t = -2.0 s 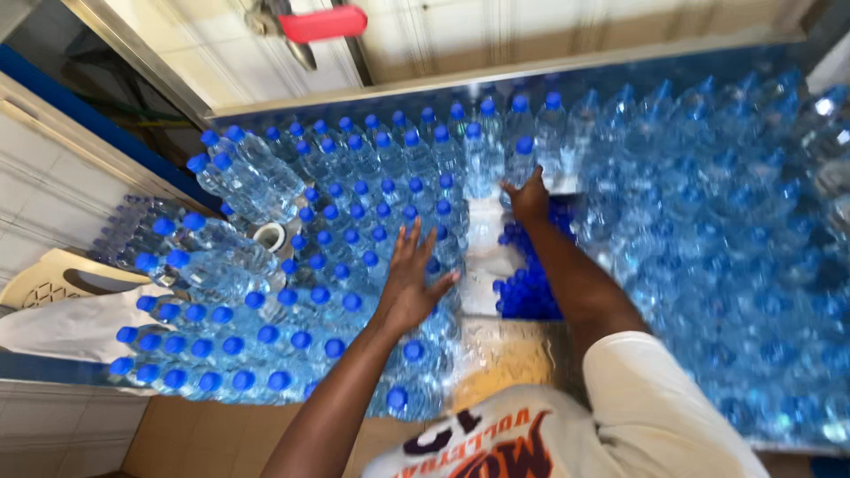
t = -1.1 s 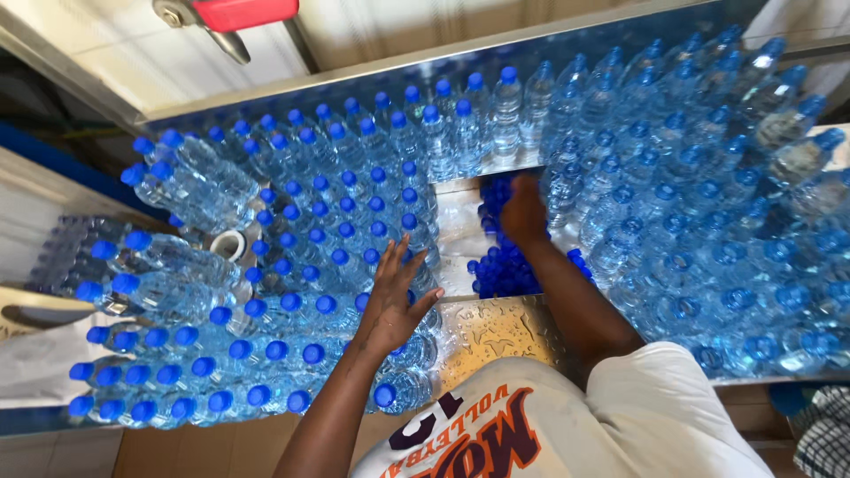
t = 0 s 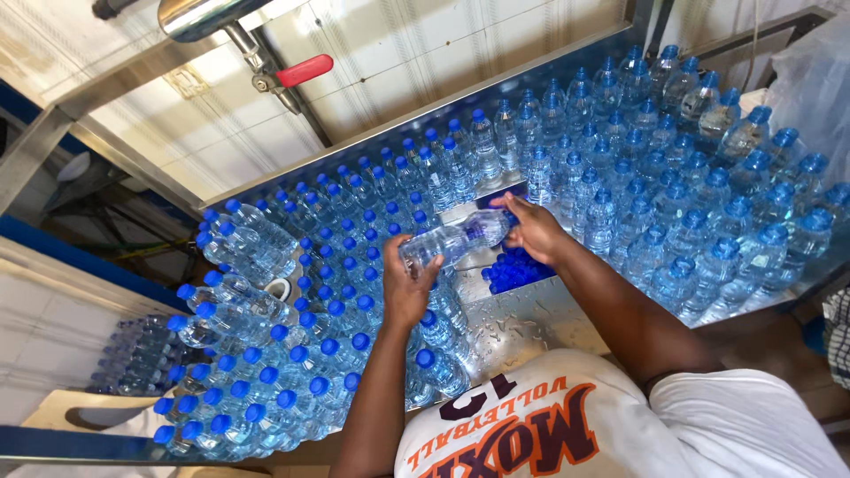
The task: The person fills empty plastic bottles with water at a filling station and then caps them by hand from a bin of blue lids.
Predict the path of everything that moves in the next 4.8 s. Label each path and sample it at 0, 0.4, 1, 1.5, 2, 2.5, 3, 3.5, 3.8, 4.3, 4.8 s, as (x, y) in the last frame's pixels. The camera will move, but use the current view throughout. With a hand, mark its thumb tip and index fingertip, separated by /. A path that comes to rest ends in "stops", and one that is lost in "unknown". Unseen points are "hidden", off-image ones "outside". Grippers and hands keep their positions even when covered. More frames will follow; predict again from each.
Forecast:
clear plastic water bottle: (456, 240) (451, 273) (447, 259) (480, 219) (493, 158) (485, 158) stops
left hand: (443, 258)/(413, 240) (392, 267)/(401, 279) (435, 280)/(414, 259) (425, 227)/(422, 234) (466, 290)/(450, 264) (468, 291)/(452, 263) (471, 292)/(453, 267) (471, 286)/(453, 256) (463, 255)/(447, 228) (456, 265)/(439, 240) (457, 266)/(443, 244)
right hand: (506, 193)/(491, 202) (507, 246)/(494, 237) (484, 215)/(487, 233) (477, 224)/(480, 191) (478, 165)/(498, 144) (482, 188)/(498, 174) (497, 239)/(498, 238) (526, 178)/(538, 170) (468, 144)/(463, 180) (531, 135)/(543, 137) (539, 152)/(544, 143)

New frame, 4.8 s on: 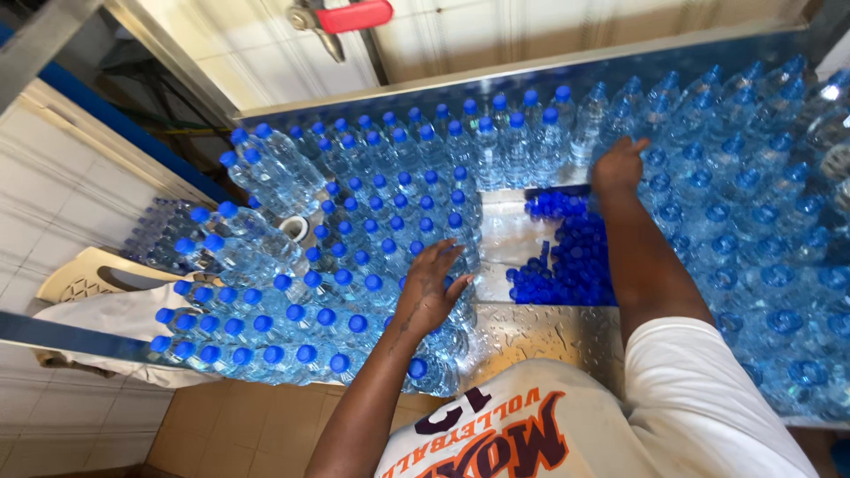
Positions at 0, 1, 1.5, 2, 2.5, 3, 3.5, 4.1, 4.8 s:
clear plastic water bottle: (607, 193) (496, 286) (470, 290) (486, 277) (540, 206) (484, 195) stops
clear plastic water bottle: hidden hidden hidden hidden hidden hidden hidden (689, 390) (624, 386)
blue bottle cap: hidden (561, 268) (539, 265) (548, 221) (554, 186) (482, 174) stops
left hand: (472, 280)/(464, 251) (467, 287)/(457, 253) (419, 269)/(428, 265) (472, 294)/(455, 272) (490, 318)/(472, 263) (483, 327)/(462, 273) (481, 327)/(470, 276) (505, 361)/(508, 296) (476, 335)/(466, 279)
right hand: (612, 158)/(622, 148) (576, 215)/(558, 232) (566, 223)/(550, 228) (559, 213)/(550, 230) (517, 211)/(525, 200) (475, 217)/(501, 188) (522, 260)/(523, 256) (739, 348)/(745, 346) (648, 376)/(659, 365)

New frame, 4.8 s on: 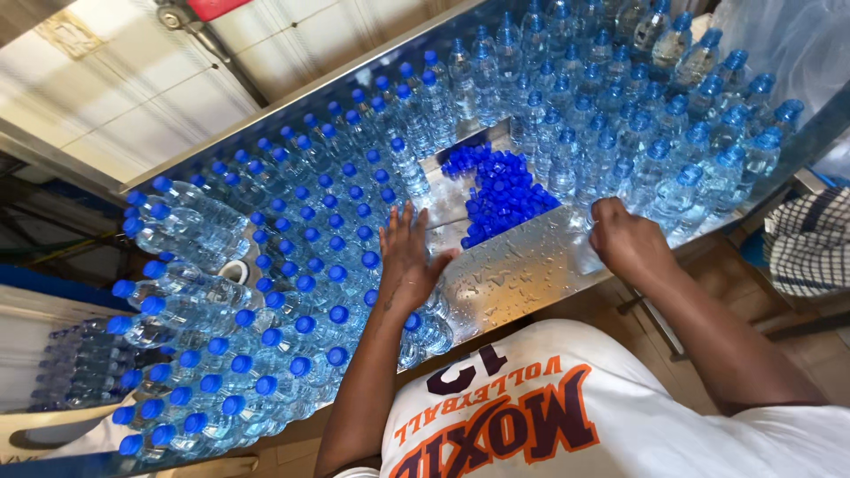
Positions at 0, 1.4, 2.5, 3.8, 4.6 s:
clear plastic water bottle: (590, 247) (430, 192) (410, 180) stops
clear plastic water bottle: hidden hidden hidden (481, 186) (437, 196)
left hand: (458, 253)/(428, 213) (416, 200)/(400, 193) (409, 204)/(347, 176) (401, 181)/(426, 183) (368, 211)/(384, 213)
right hand: (602, 229)/(606, 217) (476, 144)/(463, 165) (451, 241)/(453, 240) (544, 135)/(524, 132) (491, 135)/(459, 133)

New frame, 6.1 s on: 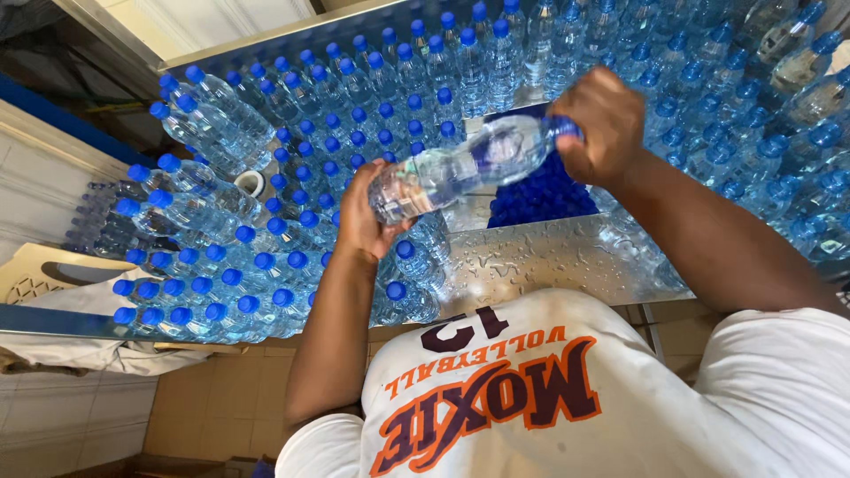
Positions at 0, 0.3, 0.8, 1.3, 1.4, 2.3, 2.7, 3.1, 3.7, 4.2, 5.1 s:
clear plastic water bottle: (467, 167) (462, 169) (492, 130) (447, 162) stops
clear plastic water bottle: hidden hidden hidden hidden hidden (632, 192) (620, 193) (617, 194) (493, 182) (477, 179) (494, 139)
left hand: (379, 164)/(395, 170) (411, 183)/(417, 177) (449, 214)/(424, 174) (440, 229)/(426, 190) (441, 228)/(425, 186) (483, 240)/(484, 172) (462, 240)/(454, 173) (468, 247)/(459, 181) (431, 151)/(438, 151) (407, 155)/(419, 162) (455, 173)/(426, 154)
right hand: (564, 129)/(556, 126) (533, 118)/(523, 142) (470, 160)/(490, 148) (469, 207)/(474, 172) (482, 210)/(485, 190) (636, 144)/(658, 136) (625, 159)/(658, 138) (617, 148)/(634, 145) (557, 128)/(562, 146) (544, 163)/(554, 144) (540, 155)/(514, 129)

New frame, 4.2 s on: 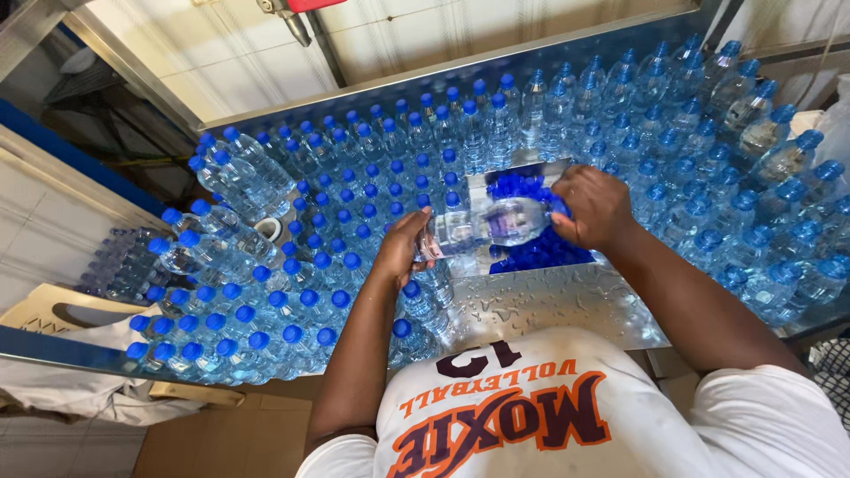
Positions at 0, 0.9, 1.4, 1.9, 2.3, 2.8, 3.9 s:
clear plastic water bottle: (489, 226) (504, 192) (452, 254) (455, 253) (455, 253) (455, 253) hidden
clear plastic water bottle: hidden hidden hidden hidden (598, 224) (573, 202) (450, 240)
left hand: (425, 206)/(435, 213) (469, 222)/(441, 206) (443, 265)/(422, 239) (443, 266)/(420, 235) (462, 267)/(446, 228) (440, 225)/(433, 207) (398, 232)/(393, 234)
right hand: (550, 214)/(557, 198) (545, 209)/(520, 186) (461, 264)/(458, 240) (505, 226)/(510, 212) (601, 187)/(616, 183) (611, 181)/(611, 173) (521, 215)/(506, 215)

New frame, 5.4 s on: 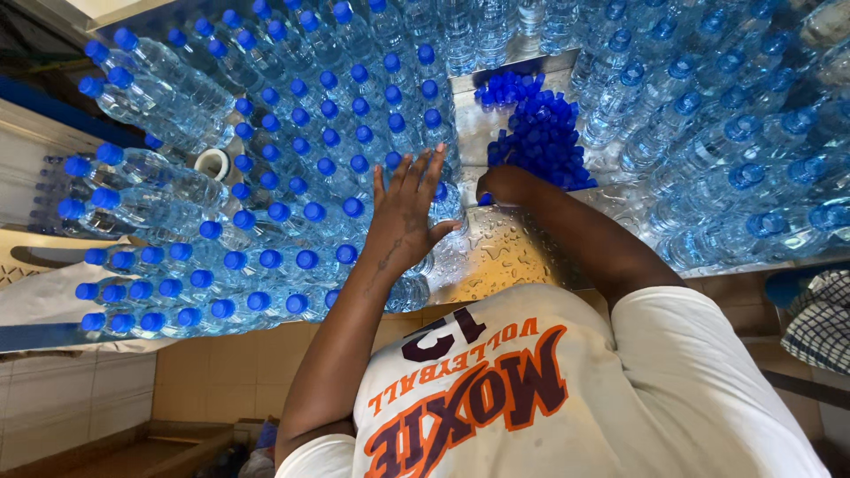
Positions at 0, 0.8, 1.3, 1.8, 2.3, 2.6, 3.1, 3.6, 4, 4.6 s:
clear plastic water bottle: hidden (711, 237) (589, 247) (527, 207) (511, 244) (497, 247) (446, 261) (443, 260) hidden hidden
left hand: (458, 229)/(439, 148) (496, 285)/(496, 216) (509, 238)/(508, 212) (459, 228)/(460, 233) (433, 246)/(441, 255) (485, 290)/(450, 278) (453, 275)/(431, 252) (439, 271)/(434, 229) (455, 271)/(455, 218) (529, 238)/(497, 203)
right hand: (489, 191)/(479, 198) (751, 185)/(784, 182) (670, 232)/(674, 222) (619, 175)/(613, 151) (598, 229)/(581, 190) (543, 172)/(568, 207) (434, 257)/(447, 238) (483, 182)/(476, 185) (590, 171)/(606, 163) (668, 193)/(684, 191)

